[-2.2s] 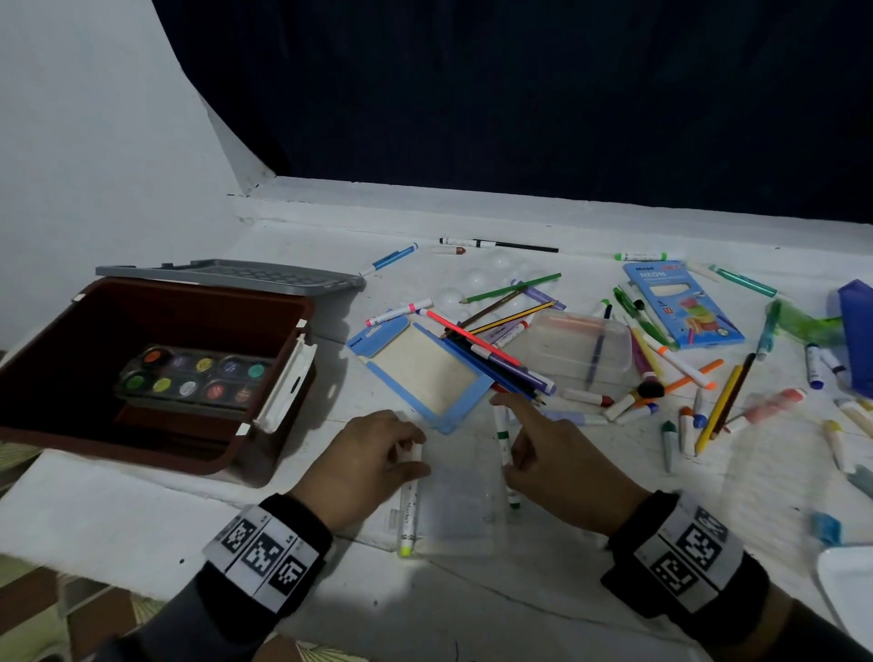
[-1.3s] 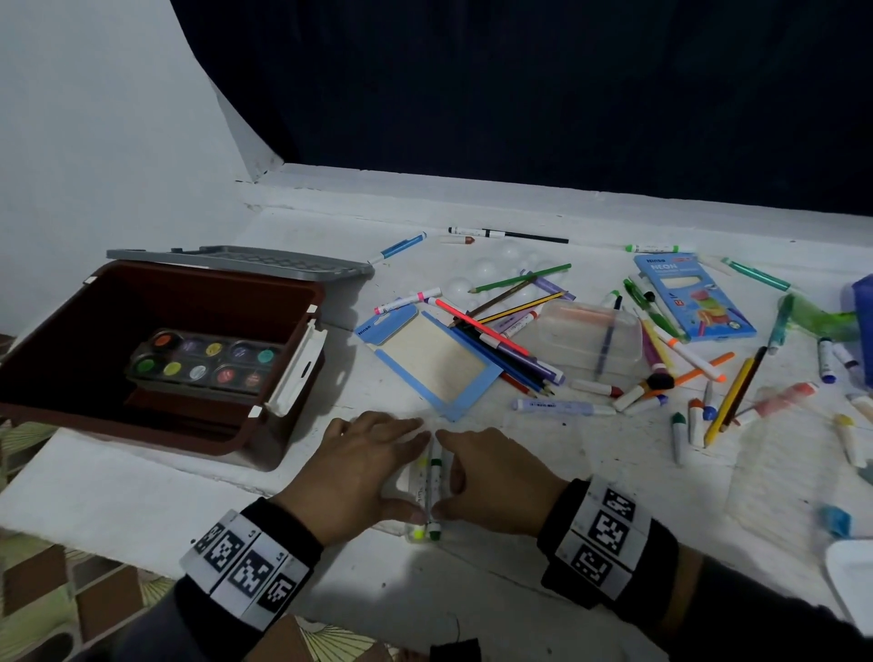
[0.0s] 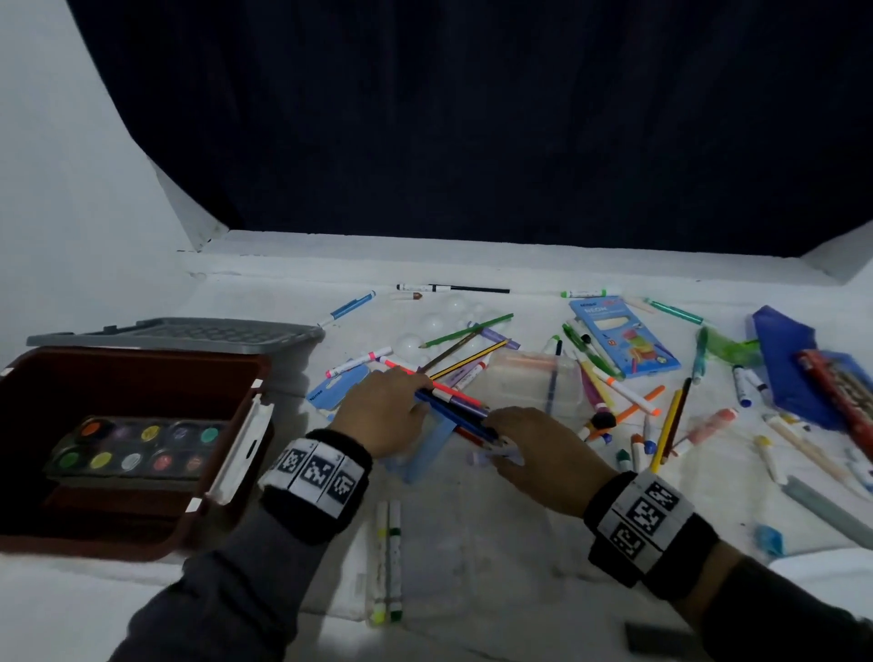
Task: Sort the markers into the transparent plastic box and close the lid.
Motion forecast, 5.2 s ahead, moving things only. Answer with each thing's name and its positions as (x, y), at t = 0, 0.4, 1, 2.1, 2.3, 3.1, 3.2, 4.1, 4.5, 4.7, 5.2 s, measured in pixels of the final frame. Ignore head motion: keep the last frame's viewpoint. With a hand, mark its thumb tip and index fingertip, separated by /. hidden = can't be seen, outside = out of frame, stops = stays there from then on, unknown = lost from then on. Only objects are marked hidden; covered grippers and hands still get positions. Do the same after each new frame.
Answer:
pink-capped white marker: (359, 362) (368, 353) (382, 341) (371, 513) (379, 538) (409, 559) (408, 559) (409, 556) (411, 575) stops
red-capped white marker: (471, 373) (471, 373) hidden (464, 533) (452, 522) (424, 556) (424, 556) (423, 554) (426, 571) stops
neon red pencil: (439, 385) (439, 385) (439, 385) (439, 385) (439, 385) (439, 385) (439, 385) (439, 385) (439, 385) (439, 385) (422, 406)
left hand: (425, 400)/(433, 389) (389, 368)/(380, 351) (378, 359)/(386, 346) (389, 522)/(398, 510) (399, 556)/(411, 534) (423, 584)/(411, 511) (421, 578)/(411, 508) (418, 572)/(404, 507) (395, 372)/(402, 363) (391, 380)/(390, 353) (381, 372)/(387, 364)
right hand: (481, 453)/(482, 426) (489, 392)/(484, 375) (479, 382)/(471, 385) (456, 528)/(448, 523) (447, 515)/(447, 490) (418, 575)/(423, 527) (418, 582)/(421, 522) (411, 557)/(422, 512) (452, 495)/(446, 454) (465, 508)/(450, 454) (478, 508)/(468, 452)

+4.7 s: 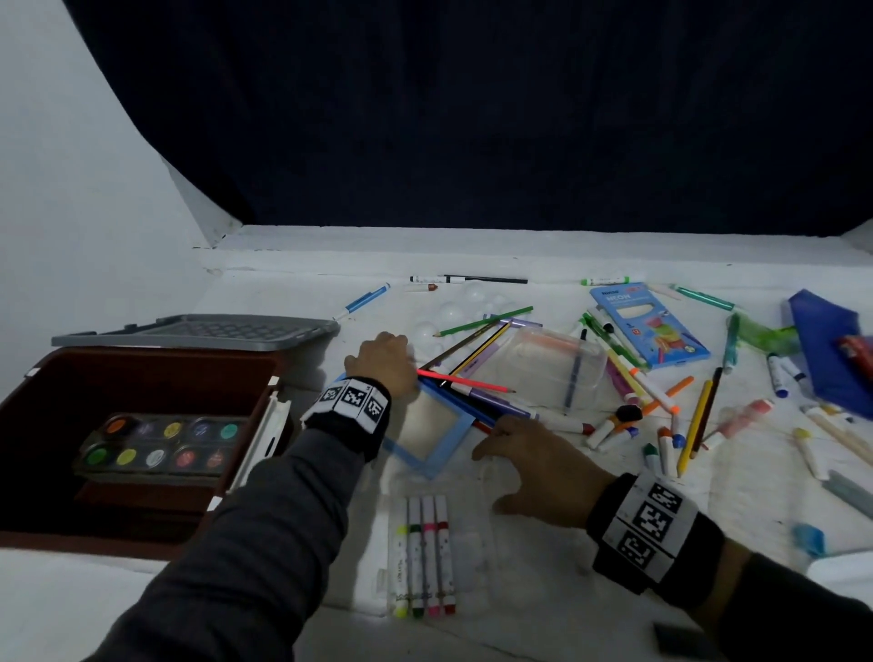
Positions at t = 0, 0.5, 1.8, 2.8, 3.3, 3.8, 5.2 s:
clear ribbed plastic tray: (754, 491) (754, 491) (754, 491) (754, 491) (754, 491) (754, 491) (664, 540)
red and blue water colour box: (858, 358) (858, 358) (858, 358) (858, 358) (858, 358) (858, 358) (868, 465)
neon red pencil: (465, 381) (440, 402) stops
left hand: (407, 375)/(406, 348) (397, 367)/(402, 359) (476, 531)/(450, 537) (489, 561)/(464, 508) (455, 592)/(452, 525) (839, 558)/(722, 503) (650, 602)/(630, 500)
right hand: (485, 506)/(469, 451) (499, 506)/(487, 448) (501, 509)/(501, 452) (511, 498)/(501, 451) (584, 523)/(566, 492) (868, 479)/(850, 460) (777, 496)/(752, 448)

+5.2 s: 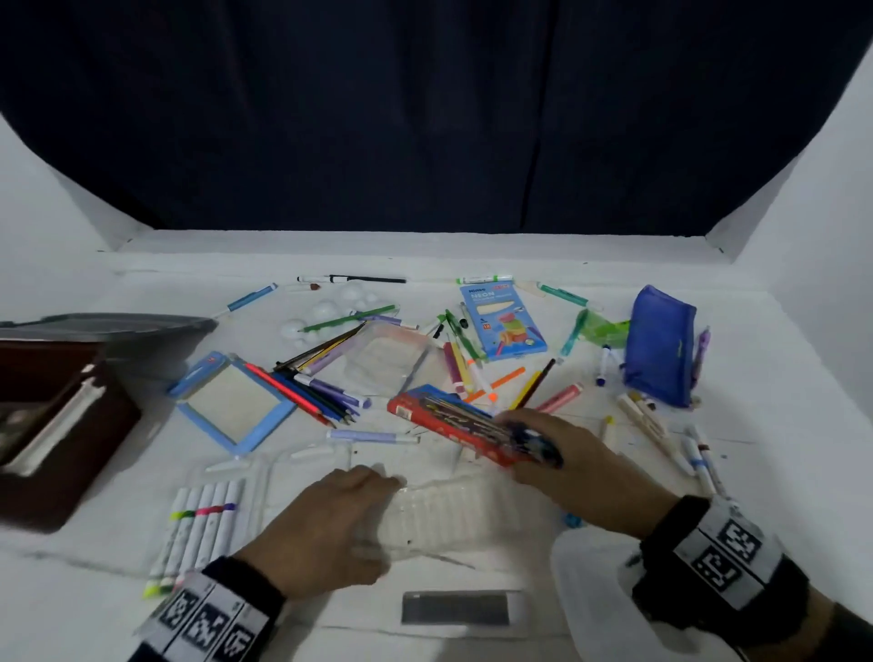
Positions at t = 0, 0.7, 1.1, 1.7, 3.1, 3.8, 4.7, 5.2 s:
clear ribbed plastic tray: (443, 515) (402, 538) (398, 548) (382, 550) stops
red and blue water colour box: (471, 426) (422, 468) (413, 481) (408, 484) (403, 461) stops
short ochre-tipped white crayon: hidden hidden hidden hidden hidden (422, 384) (320, 547) (331, 537)
left hand: (392, 566)/(409, 477) (338, 571)/(372, 487) (332, 595)/(360, 496) (342, 492)/(379, 424) (413, 411)/(410, 406) (412, 393)/(402, 388) (329, 562)/(334, 547) (335, 562)/(347, 508)
right hand: (503, 467)/(493, 425) (468, 433)/(451, 446) (459, 455)/(441, 461) (436, 454)/(445, 437) (435, 434)/(448, 424) (474, 422)/(466, 400) (377, 525)/(371, 502) (362, 519)/(357, 492)

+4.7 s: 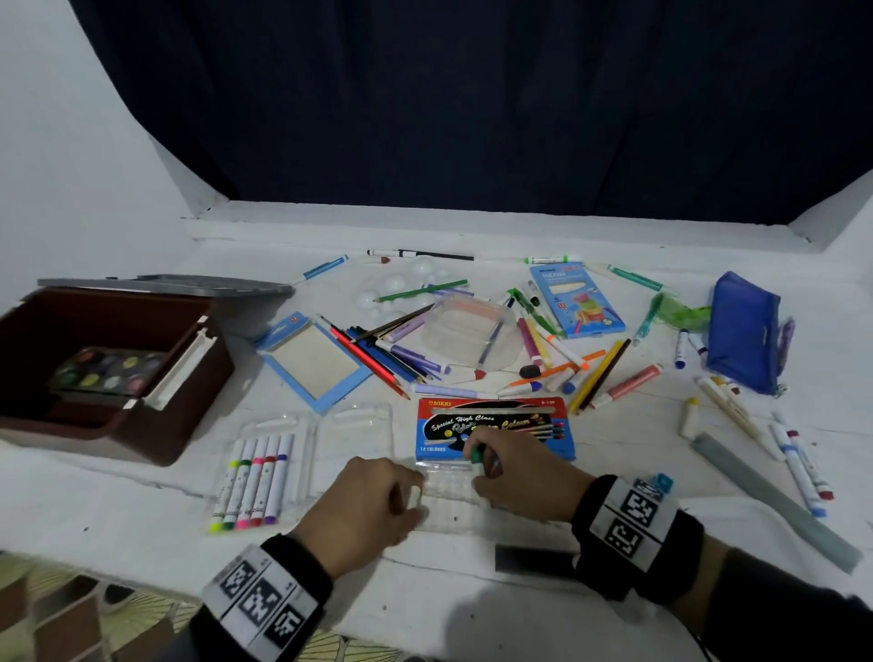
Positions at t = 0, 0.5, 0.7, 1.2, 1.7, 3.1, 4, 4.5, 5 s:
short green-tipped white crayon: (477, 461) (465, 454) (444, 475) (436, 481) (436, 488) stops
short red-tipped white crayon: hidden hidden hidden hidden hidden (472, 373) (435, 478) (447, 484) (445, 485)
short purple-tipped white crayon: hidden hidden hidden hidden hidden hidden (468, 462) (461, 492) (458, 490)
left hand: (430, 509)/(432, 497) (437, 508)/(441, 462) (434, 504)/(433, 456) (425, 498)/(429, 447) (426, 498)/(428, 450) (467, 372)/(456, 367) (443, 483)/(448, 484) (453, 514)/(446, 491) (450, 501)/(457, 469)
right hand: (474, 479)/(466, 458) (461, 473)/(454, 448) (436, 477)/(436, 452) (423, 483)/(429, 452) (420, 489)/(436, 456) (531, 385)/(516, 370) (465, 459)/(468, 448) (460, 493)/(451, 482) (447, 496)/(458, 483)

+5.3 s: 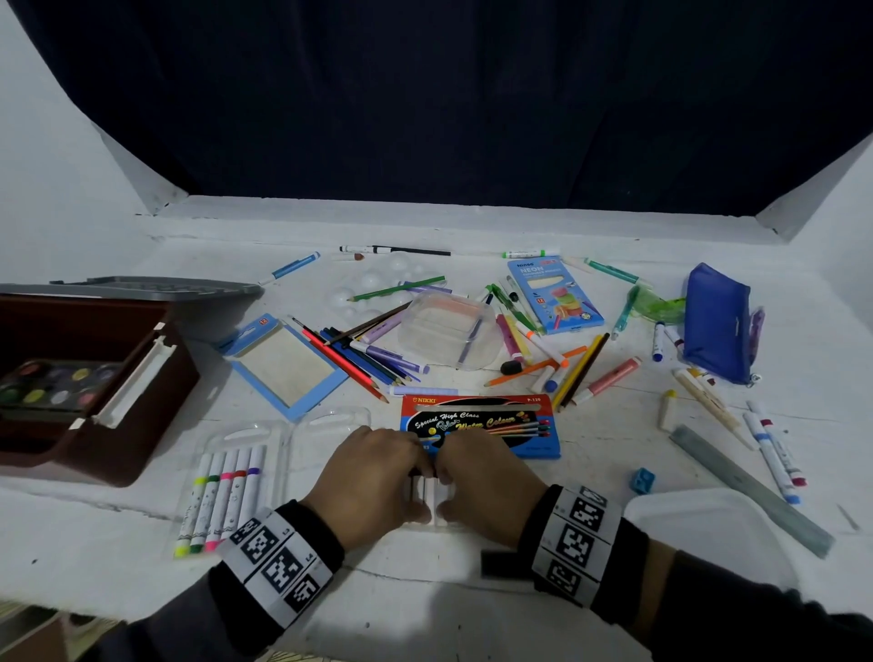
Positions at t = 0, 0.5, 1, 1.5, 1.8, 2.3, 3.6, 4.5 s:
short blue-tipped white crayon: (555, 378) (555, 380) (555, 382) (587, 319) (655, 318) (630, 361) (467, 499) (466, 499)
short orange-tipped white crayon: (542, 379) hidden hidden hidden hidden (546, 361) (450, 502) (451, 498)
left hand: (436, 511)/(439, 469) (430, 497)/(437, 467) (444, 445)/(440, 451) (535, 367)/(533, 360) (553, 364)/(553, 365) (550, 364)/(550, 357) (466, 514)/(441, 507) (455, 503)/(464, 464)
right hand: (435, 498)/(439, 474) (510, 401)/(507, 401) (561, 380)/(550, 376) (587, 321)/(585, 320) (653, 311)/(654, 315) (628, 347)/(622, 347) (467, 497)/(470, 486) (460, 482)/(460, 471)

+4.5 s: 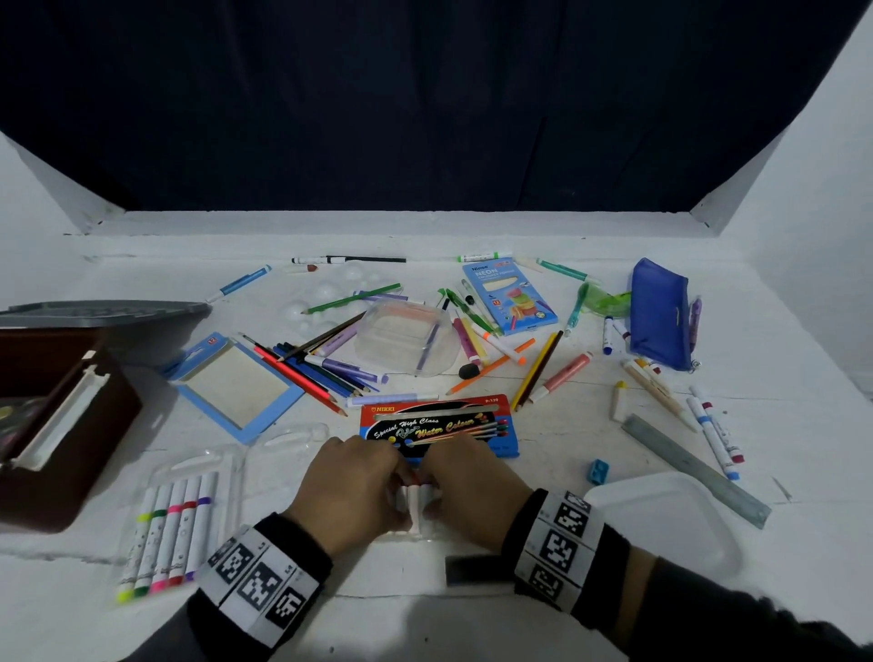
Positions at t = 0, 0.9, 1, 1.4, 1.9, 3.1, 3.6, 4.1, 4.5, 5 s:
short yellow-tipped white crayon: (619, 401) (622, 392) (622, 391) (616, 375) (555, 275) (446, 486) (436, 492) (432, 495) hidden hidden
short amber-tipped white crayon: (636, 373) (636, 373) (640, 373) (641, 374) (623, 279) (457, 496) (447, 492) (443, 494) (453, 497) hidden
left hand: (417, 513)/(425, 471) (641, 391)/(616, 374) (633, 398)/(612, 377) (619, 388)/(614, 367) (555, 288)/(569, 259) (454, 499)/(438, 501) (441, 511)/(435, 482) (442, 510)/(438, 469) (456, 484)/(447, 470) (616, 369)/(602, 363)
right hand: (421, 491)/(420, 479) (665, 378)/(672, 376) (663, 380)/(669, 378) (657, 370)/(668, 375) (634, 297)/(638, 302) (447, 503)/(472, 509) (440, 506)/(448, 490) (438, 510)/(436, 466) (515, 412)/(517, 417) (676, 388)/(667, 374)

